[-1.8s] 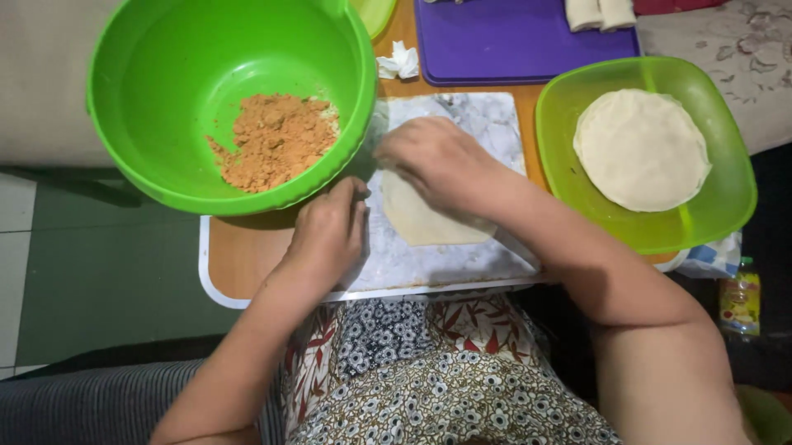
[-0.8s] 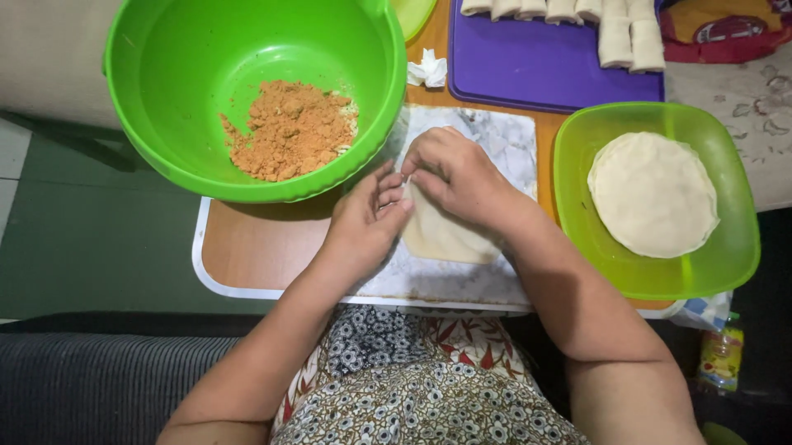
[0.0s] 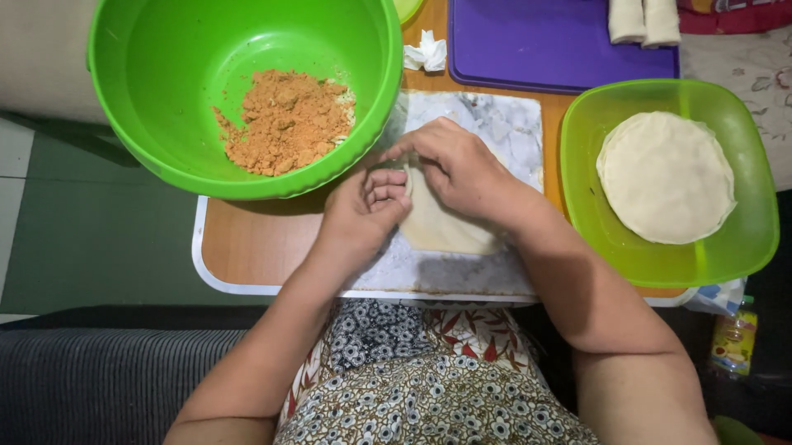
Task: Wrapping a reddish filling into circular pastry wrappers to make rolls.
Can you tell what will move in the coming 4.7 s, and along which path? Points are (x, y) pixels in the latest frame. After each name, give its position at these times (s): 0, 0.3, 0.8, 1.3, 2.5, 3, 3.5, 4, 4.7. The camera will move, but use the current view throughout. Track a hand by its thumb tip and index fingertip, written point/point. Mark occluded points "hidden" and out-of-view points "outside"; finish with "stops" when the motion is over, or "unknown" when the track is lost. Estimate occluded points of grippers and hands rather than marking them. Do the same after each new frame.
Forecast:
left hand: (408, 202)/(398, 166) (415, 210)/(391, 155) (417, 212)/(397, 158) (409, 209)/(392, 157) (409, 209)/(390, 156) (408, 207)/(391, 175) (406, 188)/(389, 174) (404, 188)/(391, 174) (398, 189)/(383, 156)
right hand: (427, 160)/(394, 153) (411, 164)/(403, 150) (420, 178)/(414, 160) (416, 177)/(410, 162) (411, 178)/(407, 167) (403, 172)/(400, 163) (410, 159)/(401, 153) stops

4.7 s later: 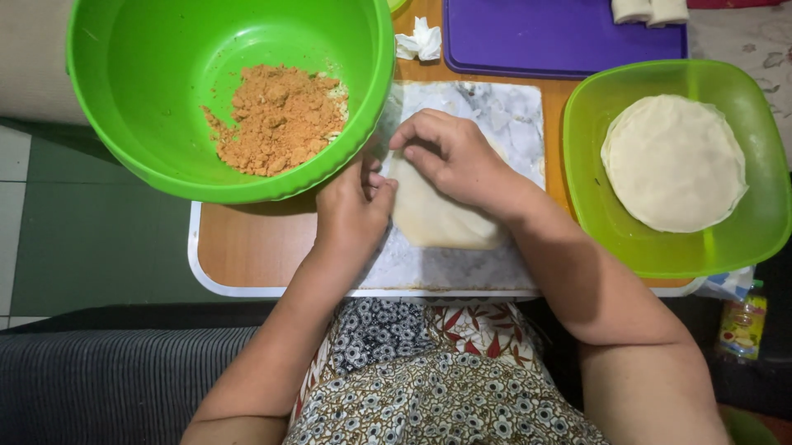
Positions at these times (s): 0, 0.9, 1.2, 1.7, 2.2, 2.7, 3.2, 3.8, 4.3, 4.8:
round pastry wrapper: (439, 206) (454, 172) (453, 169) (452, 173) (458, 187) (478, 196) (482, 215) (467, 215) (466, 199) (466, 199)
left hand: (394, 183)/(376, 148) (443, 234)/(440, 227) (440, 215)/(437, 209) (440, 217)/(436, 211) (434, 278)/(438, 245) (521, 206)/(553, 181) (546, 202)/(554, 194) (542, 193)/(556, 187) (509, 176)/(559, 147) (425, 173)/(454, 136)
right hand: (408, 152)/(399, 144) (467, 260)/(464, 219) (460, 230)/(467, 210) (468, 203)/(464, 206) (477, 264)/(468, 239) (564, 212)/(567, 204) (541, 226)/(556, 209) (533, 231)/(550, 231) (539, 228)/(543, 214) (510, 182)/(492, 158)

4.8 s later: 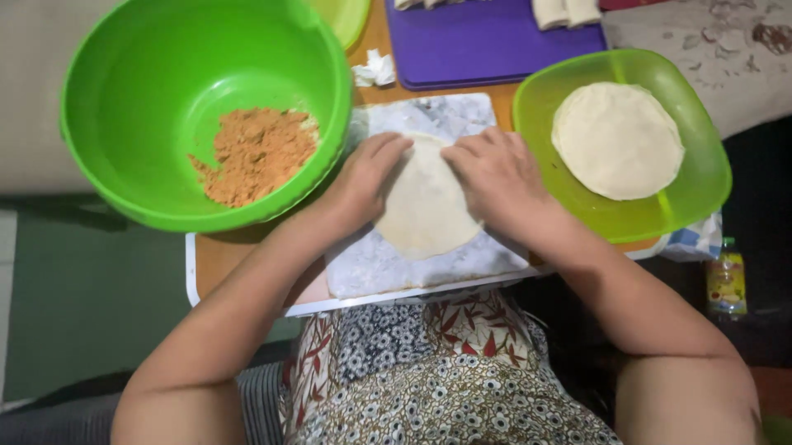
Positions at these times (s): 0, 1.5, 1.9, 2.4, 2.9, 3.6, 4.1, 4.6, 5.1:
round pastry wrapper: (427, 198) (401, 213) (402, 215) (404, 216) (407, 199) (412, 205) (408, 216) stops
left hand: (388, 180)/(407, 142) (350, 218)/(333, 207) (361, 207)/(347, 195) (361, 198)/(347, 195) (353, 204)/(349, 186) (382, 162)/(378, 152) (397, 180)/(387, 172) (381, 176)/(382, 165) (399, 179)/(402, 162)
right hand: (462, 176)/(442, 156) (350, 184)/(341, 175) (360, 181)/(356, 177) (354, 179)/(350, 174) (383, 134)/(360, 133) (407, 113)/(394, 102) (247, 114)/(233, 109) (247, 136)/(228, 141) (228, 146)/(218, 137)

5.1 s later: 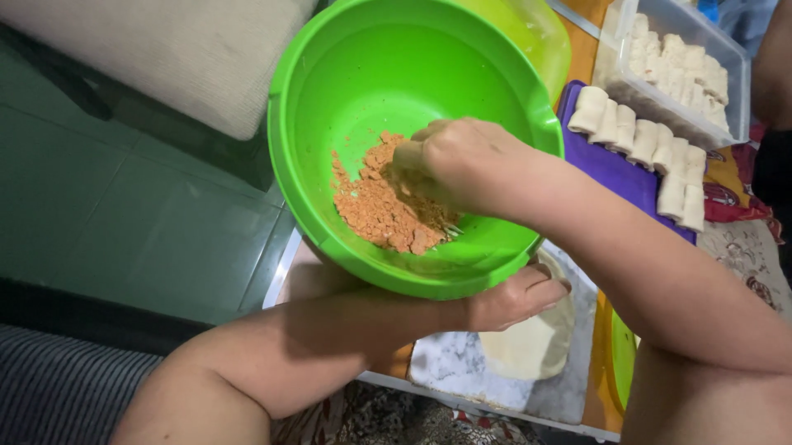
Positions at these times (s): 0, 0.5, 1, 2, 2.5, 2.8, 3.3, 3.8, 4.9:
left hand: (545, 300)/(564, 291) (556, 294)/(584, 282) (573, 318)/(592, 275) (572, 314)/(587, 304) (569, 311)/(585, 302) (574, 310)/(592, 291) (556, 312)/(588, 302) (554, 304)/(582, 295) (567, 303)/(585, 296)
right hand: (412, 189)/(404, 174) (406, 210)/(379, 179) (414, 251)/(409, 238) (430, 228)/(426, 217) (429, 226)/(431, 208) (425, 236)/(421, 218) (424, 227)/(426, 214) (430, 198)/(449, 183) (426, 206)/(442, 196)

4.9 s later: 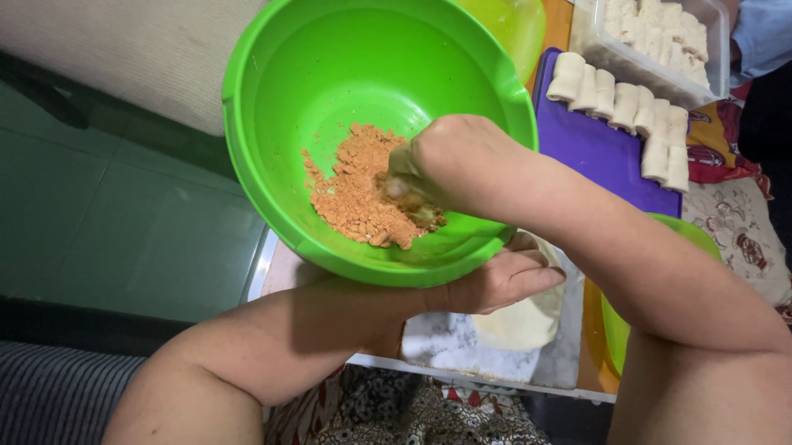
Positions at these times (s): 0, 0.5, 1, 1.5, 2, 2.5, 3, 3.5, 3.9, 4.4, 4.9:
pinch of reddish filling: hidden hidden hidden hidden hidden hidden hidden hidden hidden (423, 168) (546, 303)
left hand: (544, 283)/(561, 275) (557, 283)/(573, 263) (538, 284)/(562, 275) (546, 286)/(557, 275) (545, 284)/(553, 273) (532, 284)/(561, 276) (527, 289)/(559, 276) (547, 289)/(571, 275) (546, 292)/(560, 282) (519, 285)/(547, 267) (508, 266)/(531, 253)
right hand: (398, 190)/(415, 180) (386, 244)/(356, 223) (408, 199)/(403, 194) (421, 244)/(410, 237) (417, 196)/(392, 188) (401, 180)/(403, 170) (432, 164)/(408, 158) (403, 227)/(383, 203) (405, 206)/(402, 200) (426, 181)/(415, 167) (546, 314)/(540, 296)

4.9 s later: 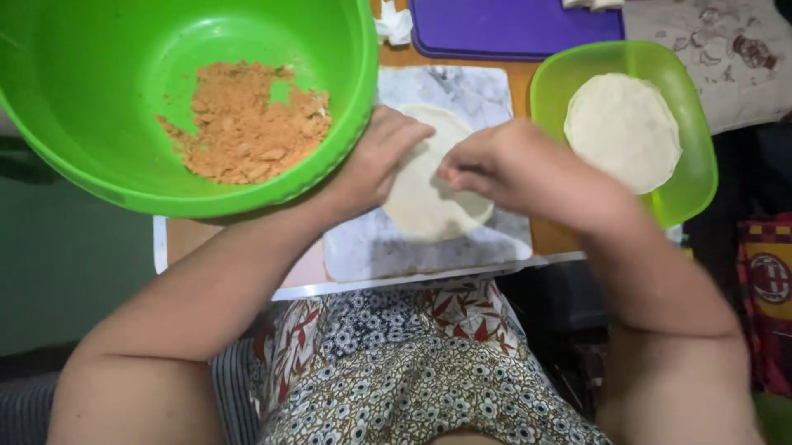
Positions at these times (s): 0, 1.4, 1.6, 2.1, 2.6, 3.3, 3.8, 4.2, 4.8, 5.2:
pinch of reddish filling: (450, 177) (432, 182) (431, 180) (423, 184) (423, 191) (423, 194) (425, 194) (438, 185) (434, 191) (434, 189)
left hand: (417, 154)/(430, 131) (432, 220)/(416, 186) (425, 215)/(418, 186) (418, 209)/(410, 176) (414, 214)/(401, 180) (420, 215)/(408, 180) (418, 216)/(411, 179) (410, 217)/(422, 172) (423, 204)/(426, 182) (420, 195)/(424, 177)
right hand: (452, 187)/(444, 172) (447, 181)/(436, 175) (439, 178)/(430, 164) (437, 182)/(435, 173) (429, 198)/(429, 185) (423, 201)/(437, 196) (424, 205)/(433, 200) (441, 198)/(440, 173) (443, 190)/(448, 182) (444, 189)/(456, 181)

